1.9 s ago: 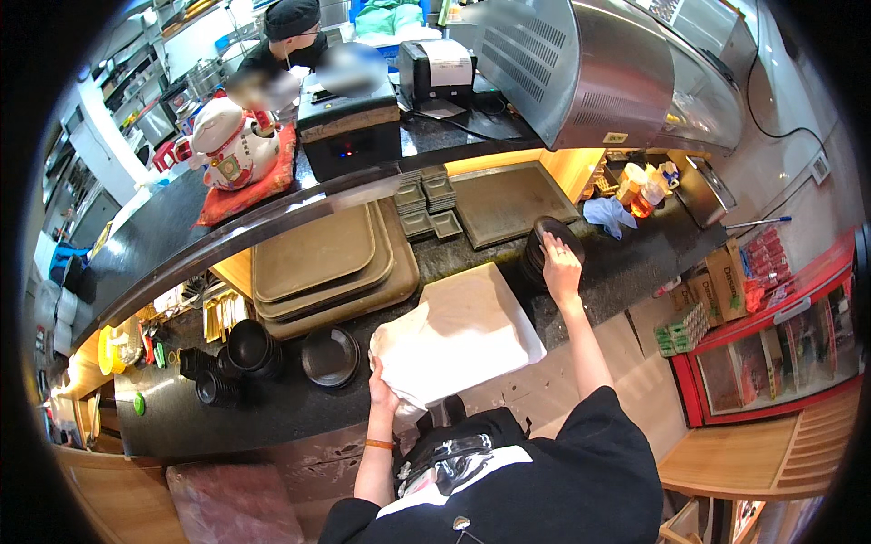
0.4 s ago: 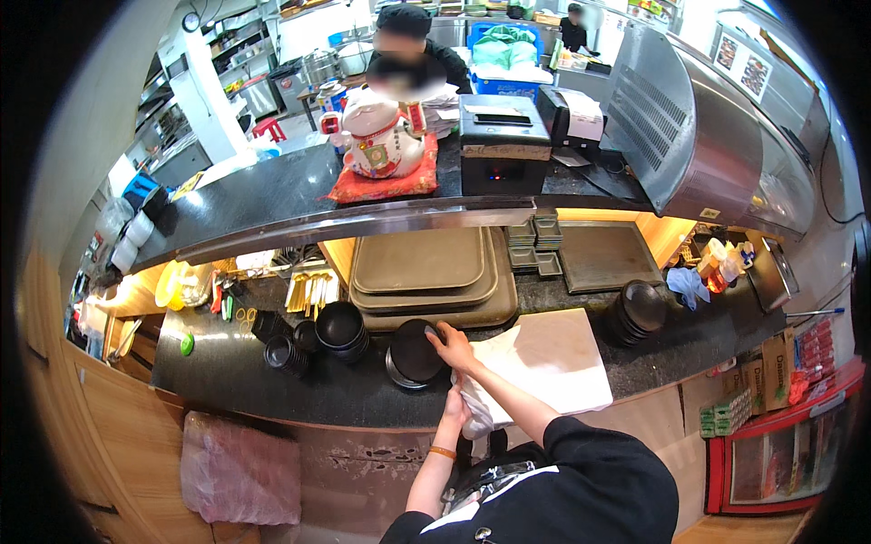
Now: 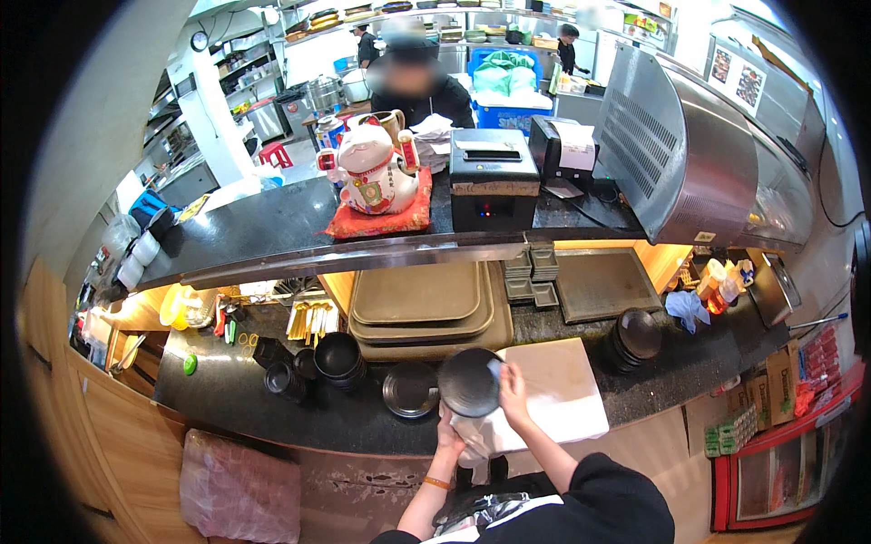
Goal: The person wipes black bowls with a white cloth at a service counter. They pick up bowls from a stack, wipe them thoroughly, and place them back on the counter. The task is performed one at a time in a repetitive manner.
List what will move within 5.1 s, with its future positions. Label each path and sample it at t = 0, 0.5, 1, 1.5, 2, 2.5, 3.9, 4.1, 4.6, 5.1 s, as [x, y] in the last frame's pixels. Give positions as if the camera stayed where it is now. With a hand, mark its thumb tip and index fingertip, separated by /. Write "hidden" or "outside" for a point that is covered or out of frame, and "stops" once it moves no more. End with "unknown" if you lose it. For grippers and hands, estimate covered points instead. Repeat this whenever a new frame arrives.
shallow black dish: [471, 382] [525, 404] stops
left hand: [445, 405]/[461, 398] [521, 405]/[512, 383] [541, 420]/[543, 396] [503, 445]/[513, 423] [533, 409]/[531, 387] [473, 414]/[480, 410] [527, 395]/[527, 378] [541, 415]/[545, 397] [491, 441]/[501, 413] [530, 406]/[534, 385]
right hand: [502, 368]/[499, 368] [545, 391]/[545, 389] [567, 388]/[543, 386] [546, 390]/[529, 391] [550, 394]/[536, 395] [534, 410]/[549, 399] [542, 402]/[532, 392] [554, 405]/[540, 395] [540, 398]/[530, 391] [542, 400]/[535, 390]

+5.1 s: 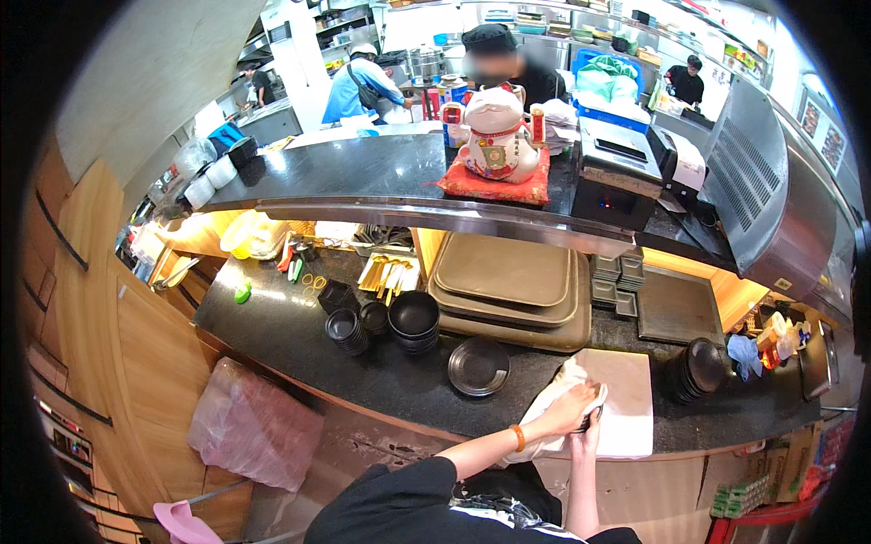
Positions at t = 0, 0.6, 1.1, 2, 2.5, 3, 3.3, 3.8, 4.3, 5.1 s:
shallow black dish: [580, 409] [578, 405] [708, 359] stops
shallow black dish: [479, 367] [479, 367] [479, 367] [479, 367] [479, 367] [479, 367] [482, 367] [500, 354] [569, 396] [570, 395]
left hand: [587, 412]/[596, 392] [576, 413]/[582, 401] [529, 385]/[548, 384] [534, 389]/[550, 387] [533, 389]/[550, 390] [525, 389]/[542, 392] [529, 389]/[544, 391] [521, 387]/[534, 387] [536, 374]/[542, 374] [575, 419]/[591, 398]
right hand: [597, 409]/[592, 398] [594, 407]/[589, 399] [703, 369]/[707, 364] [692, 368]/[701, 353] [540, 363]/[553, 350] [491, 369]/[511, 361] [492, 367]/[511, 357] [527, 360]/[534, 350] [591, 405]/[598, 399] [613, 409]/[592, 398]

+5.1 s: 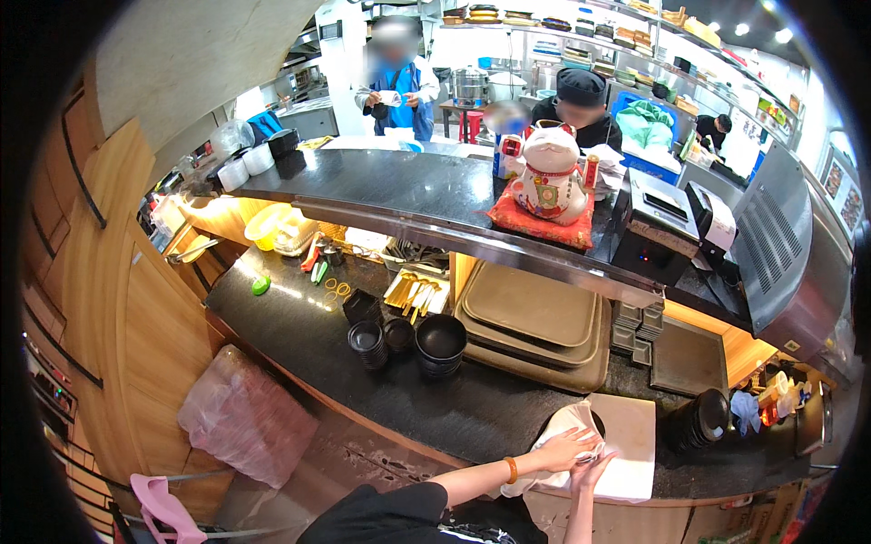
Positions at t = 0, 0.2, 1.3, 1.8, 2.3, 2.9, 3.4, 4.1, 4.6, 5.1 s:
white cloth: [602, 443] [595, 446] [596, 443] [604, 445] [588, 443] [581, 438] [599, 442] [599, 445] [591, 440] [600, 443]
shallow black dish: [580, 435] [579, 438] [577, 435] [584, 442] [571, 434] [585, 420] [563, 433] [569, 441] [562, 437] [575, 447]
left hand: [581, 459]/[599, 440] [556, 464]/[584, 454] [543, 467]/[578, 470] [588, 450]/[600, 436] [517, 399]/[527, 402] [519, 403]/[529, 402] [561, 417]/[557, 405] [575, 448]/[592, 435] [520, 384]/[524, 396] [589, 426]/[588, 424]
right hand: [618, 453]/[598, 440] [603, 446]/[596, 439] [601, 446]/[592, 438] [603, 448]/[590, 443] [591, 447]/[594, 443] [574, 439]/[581, 426] [581, 441]/[577, 435] [590, 447]/[579, 435] [589, 445]/[578, 433] [599, 452]/[583, 440]

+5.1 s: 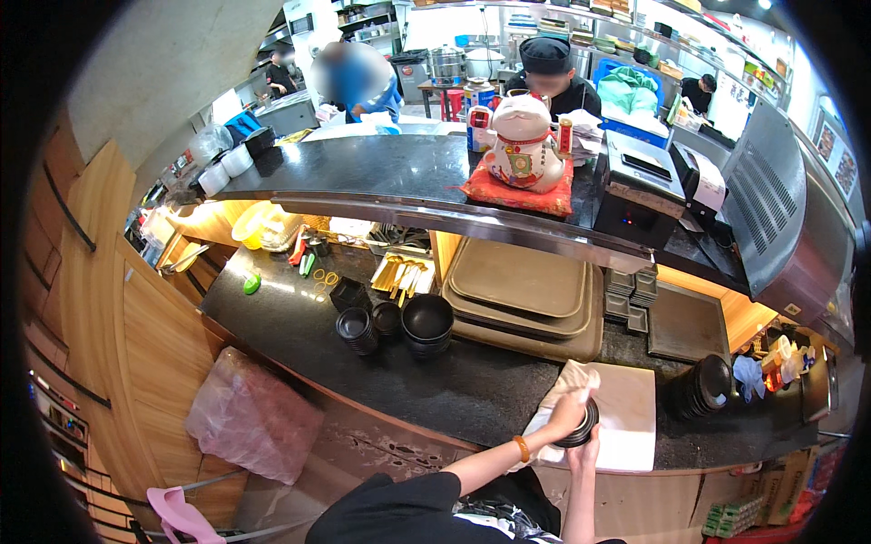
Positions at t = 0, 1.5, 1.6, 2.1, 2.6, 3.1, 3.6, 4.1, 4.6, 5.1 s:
white cloth: [599, 415] [607, 420] [586, 428] [588, 417] [579, 416] [555, 412] [566, 412] [564, 416] [588, 412] [593, 416]
shallow black dish: [573, 420] [579, 416] [621, 404] [723, 377] [717, 375] stops
deep black bowl: [427, 317] [427, 317] [427, 317] [427, 317] [427, 317] [427, 317] [432, 315] [535, 353] [574, 415] hidden
left hand: [586, 398]/[585, 395] [571, 427]/[571, 420] [541, 399]/[540, 409] [513, 384]/[528, 383] [509, 385]/[529, 385] [479, 366]/[500, 364] [498, 379]/[505, 378] [489, 377]/[500, 372] [552, 397]/[556, 396] [575, 440]/[569, 439]
right hand: [599, 423]/[582, 412] [598, 419]/[595, 412] [639, 411]/[641, 407] [715, 385]/[717, 372] [703, 381]/[710, 364] [595, 356]/[597, 348] [448, 319]/[457, 299] [547, 362]/[551, 341] [602, 412]/[594, 407] [593, 419]/[584, 408]

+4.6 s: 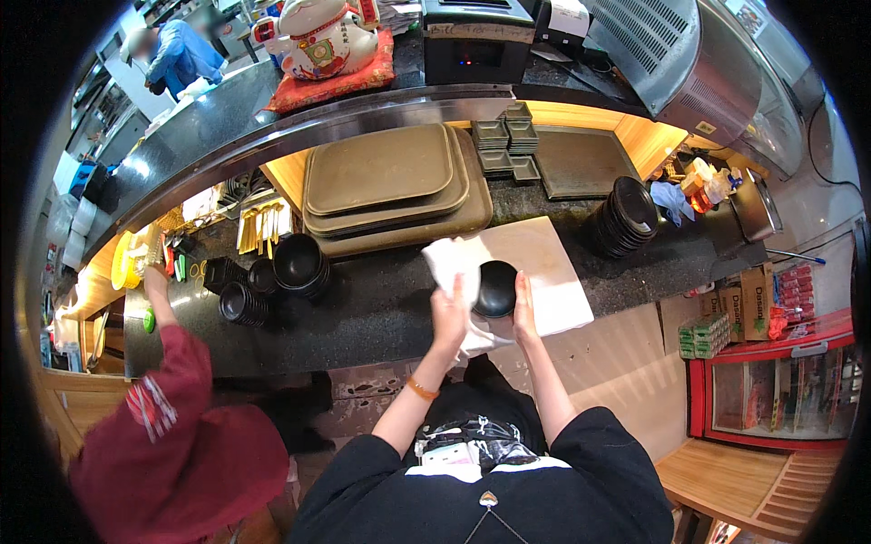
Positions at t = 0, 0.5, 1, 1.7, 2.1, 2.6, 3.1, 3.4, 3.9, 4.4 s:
left hand: [460, 278]/[465, 275] [506, 313]/[501, 313] [512, 278]/[512, 286] [515, 289]/[512, 283] [515, 290]/[512, 279] [512, 285]/[515, 282] [498, 300]/[501, 285] [498, 301]/[503, 291] [494, 293]/[497, 289] [502, 291]/[500, 296]

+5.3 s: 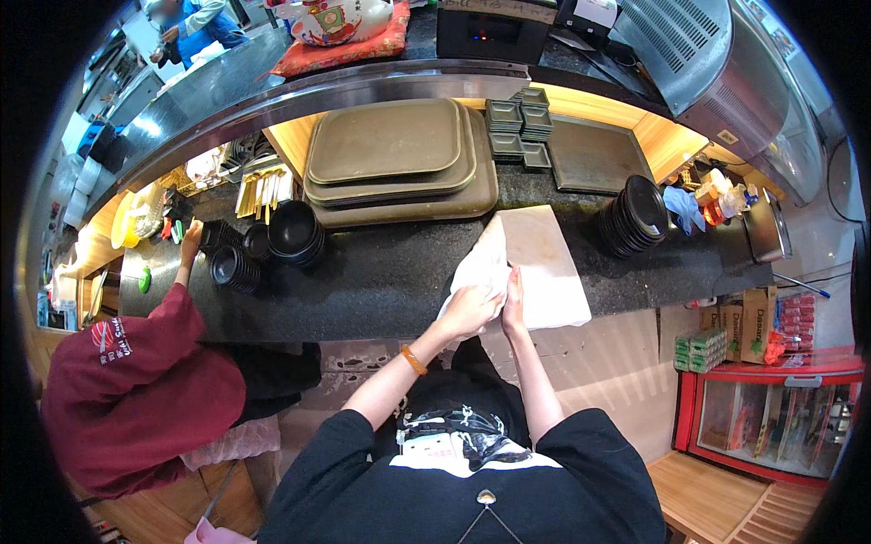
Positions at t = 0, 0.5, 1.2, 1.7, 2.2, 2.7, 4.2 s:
white cloth: [517, 269] [474, 277] [510, 263] [513, 267] [496, 269] [500, 268] [477, 280]
left hand: [501, 294]/[491, 299] [379, 269]/[398, 258] [477, 294]/[494, 279] [477, 297]/[495, 275] [486, 293]/[490, 275] [494, 291]/[499, 275] [402, 272]/[422, 263]
right hand: [516, 270]/[501, 262] [547, 272]/[524, 259] [500, 253]/[488, 271] [501, 254]/[492, 260] [503, 250]/[492, 269] [506, 248]/[497, 269] [539, 250]/[530, 239]

